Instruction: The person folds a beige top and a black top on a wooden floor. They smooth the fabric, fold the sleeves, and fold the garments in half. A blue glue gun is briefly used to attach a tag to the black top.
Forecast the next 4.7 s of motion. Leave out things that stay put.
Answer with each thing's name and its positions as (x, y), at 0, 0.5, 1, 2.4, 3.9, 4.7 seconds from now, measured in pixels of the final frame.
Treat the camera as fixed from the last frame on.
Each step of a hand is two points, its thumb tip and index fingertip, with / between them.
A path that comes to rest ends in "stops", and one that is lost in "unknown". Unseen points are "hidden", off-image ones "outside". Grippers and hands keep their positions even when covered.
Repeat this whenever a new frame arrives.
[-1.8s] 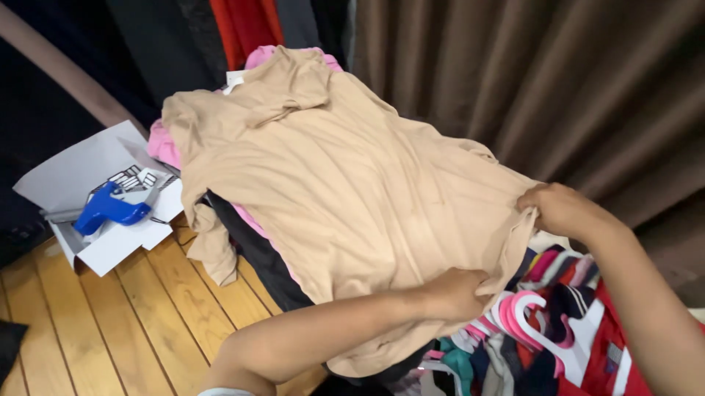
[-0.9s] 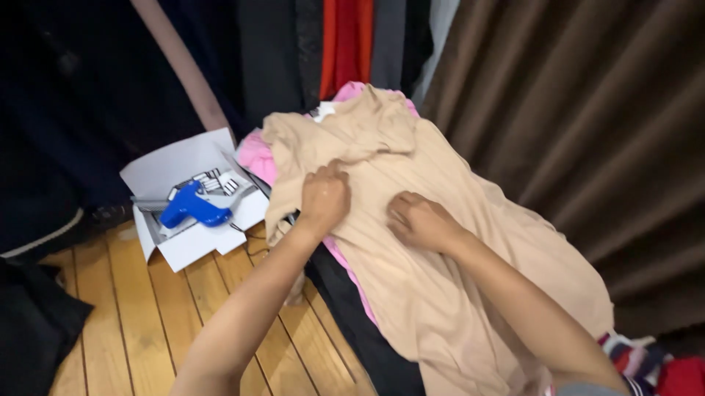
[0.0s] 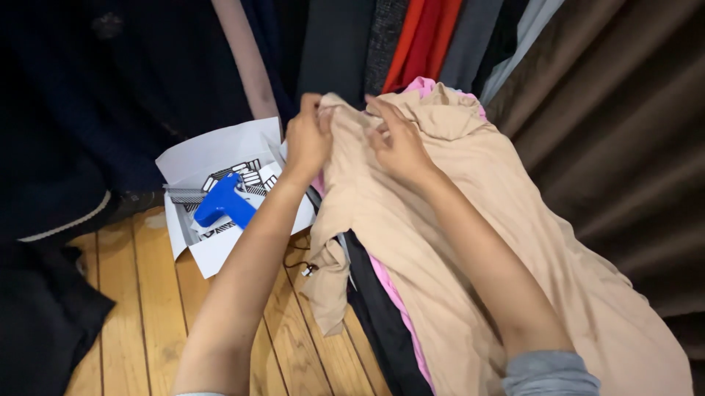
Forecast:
beige long-sleeved top: (463, 253) (453, 253) (460, 265) (474, 262) (465, 255) (484, 260)
left hand: (329, 110)/(325, 103) (340, 188)/(335, 188) (275, 279)/(271, 275) (376, 162)/(367, 155) (396, 110)/(398, 98) (389, 187)/(392, 159)
right hand: (373, 132)/(367, 97) (372, 97)/(360, 91) (360, 98)/(354, 92) (497, 167)/(508, 164) (443, 139)/(443, 132) (455, 194)/(449, 190)

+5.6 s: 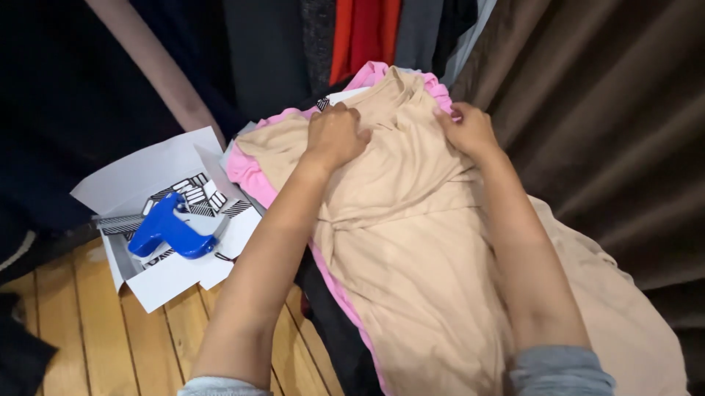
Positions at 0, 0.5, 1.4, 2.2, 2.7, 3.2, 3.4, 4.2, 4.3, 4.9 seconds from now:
beige long-sleeved top: (435, 247) (428, 250) (442, 289) (444, 306) (448, 327) (445, 307) (443, 284) (421, 260) (427, 261) (428, 241)
left hand: (369, 131)/(359, 122) (332, 120)/(328, 116) (371, 326)/(380, 321) outside/(410, 392) outside (487, 384)/(491, 356) (462, 322)/(468, 281) (496, 247)/(498, 216) (493, 249)/(498, 219) (387, 346)/(393, 294)
right hand: (438, 111)/(451, 108) (444, 111)/(448, 115) outside outside outside outside (584, 335)/(602, 314) (643, 294)/(635, 290) (617, 273)/(610, 267) (350, 206)/(351, 173)

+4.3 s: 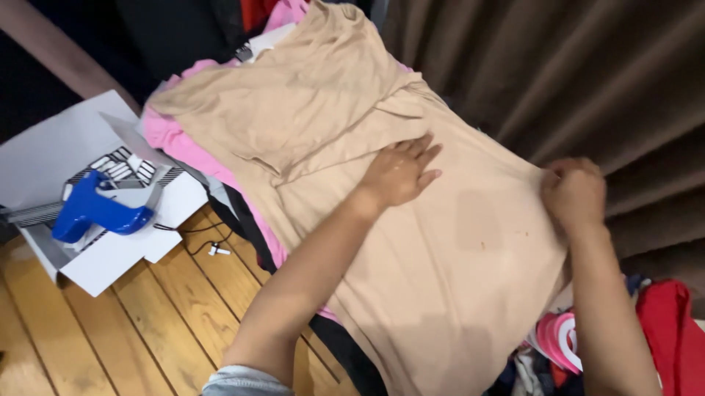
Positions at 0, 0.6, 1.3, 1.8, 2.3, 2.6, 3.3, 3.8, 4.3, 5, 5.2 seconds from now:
beige long-sleeved top: (380, 198) (349, 158) stops
black long-sleeved top: hidden outside outside outside outside outside outside (144, 392) (157, 356) (144, 347) (136, 351)
left hand: (438, 174)/(439, 145) (348, 278)/(347, 230) outside/(12, 373) outside outside outside outside outside outside outside outside
right hand: (549, 177)/(544, 173) (289, 152)/(284, 118) (134, 323)/(95, 307) outside outside outside outside (237, 202)/(243, 195) (261, 185)/(251, 181) (242, 143)/(248, 148) (228, 164)/(226, 159)

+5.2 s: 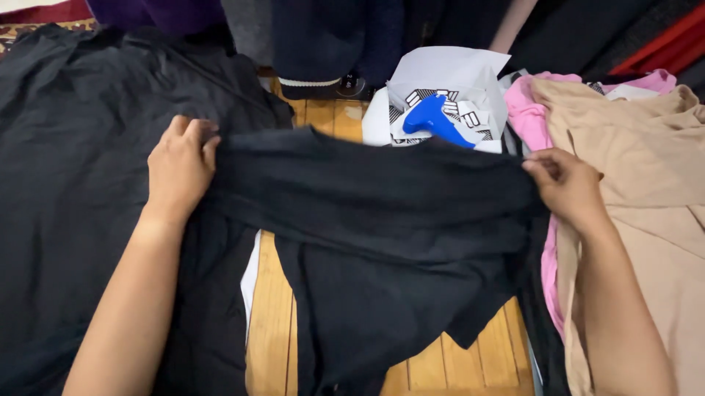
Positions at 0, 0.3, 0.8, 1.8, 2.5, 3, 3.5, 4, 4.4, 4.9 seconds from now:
black long-sleeved top: (369, 236) (376, 247) (370, 238) (355, 191) (324, 198) (333, 200) (362, 230) (371, 221) (378, 204) (377, 231)
left hand: (217, 140)/(214, 130) (324, 252)/(283, 248) (279, 160)/(281, 169) (231, 151)/(213, 117) (291, 160)/(308, 147) (319, 173)/(330, 166) (383, 288)/(380, 290) (378, 288)/(380, 238) (286, 205)/(286, 181) (307, 216)/(307, 226)
right hand: (532, 163)/(531, 158) (487, 232)/(490, 215) (513, 174)/(513, 175) (485, 182)/(487, 159) (371, 275)/(358, 233) (410, 247)/(398, 232) (614, 199)/(631, 172) (448, 245)/(437, 221) (479, 228)/(471, 191) (474, 249)/(448, 234)

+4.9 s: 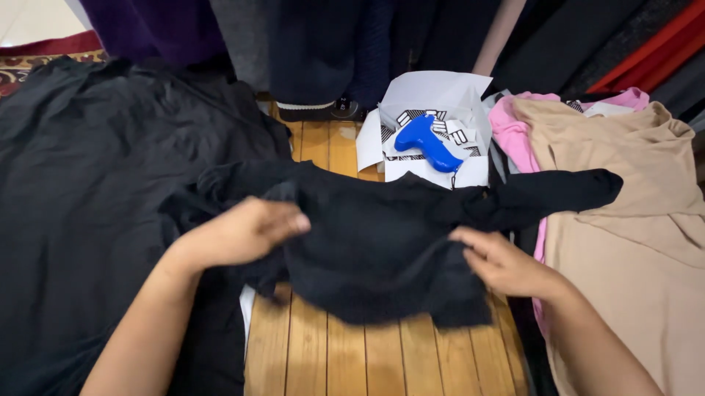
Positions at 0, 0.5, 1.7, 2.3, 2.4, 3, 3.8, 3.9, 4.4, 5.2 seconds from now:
black long-sleeved top: (369, 242) (371, 277) (372, 307) (371, 296) stops
blue tagging gun: (425, 142) (425, 142) (425, 142) (416, 137) (415, 135) (450, 198) (444, 196) (443, 197) (431, 235) (401, 249)
black-and-white striped tag: hidden hidden hidden hidden hidden hidden hidden (410, 116) (364, 205) (366, 226)
left hand: (300, 228)/(301, 238) (302, 250)/(298, 228) (342, 265)/(336, 217) (337, 237)/(329, 200) (336, 238)/(329, 199) (354, 193)/(351, 183) (385, 133)/(386, 134) (393, 123)/(398, 119) (346, 206)/(346, 192) (360, 218)/(361, 203)
right hand: (464, 258)/(437, 244) (431, 258)/(429, 235) (408, 244)/(413, 212) (419, 156)/(434, 136) (415, 152)/(435, 131) (457, 224)/(460, 185) (436, 215)/(449, 184) (432, 216)/(447, 183) (411, 237)/(421, 217) (386, 250)/(393, 236)

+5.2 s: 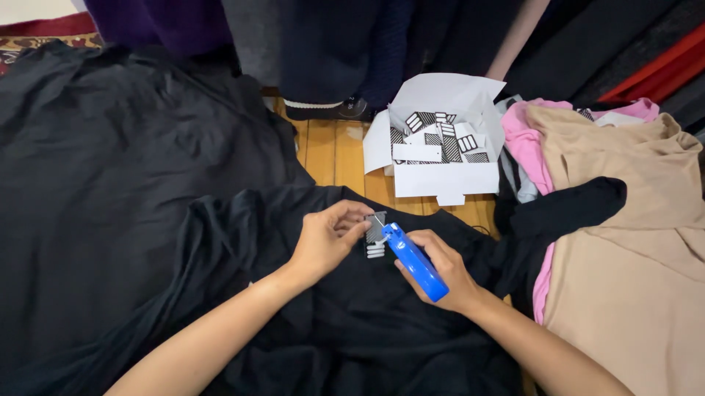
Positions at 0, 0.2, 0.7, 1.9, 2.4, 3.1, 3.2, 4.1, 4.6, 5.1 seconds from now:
black long-sleeved top: (369, 319) (369, 319) (365, 310) (366, 309) (367, 308) (367, 304) (367, 303) (377, 319) (379, 318) (373, 309)
blue tagging gun: (415, 263) (419, 264) (439, 237) (412, 264) (412, 261) (417, 252) (422, 252) (444, 245) (446, 237) (470, 227)
black-and-white striped tag: (376, 234) (388, 244) (404, 232) (385, 227) (386, 223) hidden hidden hidden hidden (390, 218)
left hand: (369, 226)/(371, 211) (383, 242)/(387, 224) (354, 198)/(353, 185) (373, 208)/(377, 201) (378, 215)/(382, 205) (389, 197)/(385, 209) (394, 208)/(390, 204) (400, 223)/(404, 215) (401, 213)/(405, 206) (365, 193)/(368, 191)
right hand: (397, 261)/(404, 247) (396, 265)/(405, 250) (412, 248)/(417, 243) (406, 273)/(410, 244) (407, 269)/(410, 242) (414, 246)/(417, 229) (407, 248)/(414, 232) (421, 240)/(417, 268) (423, 233)/(424, 262) (439, 222)/(442, 248)

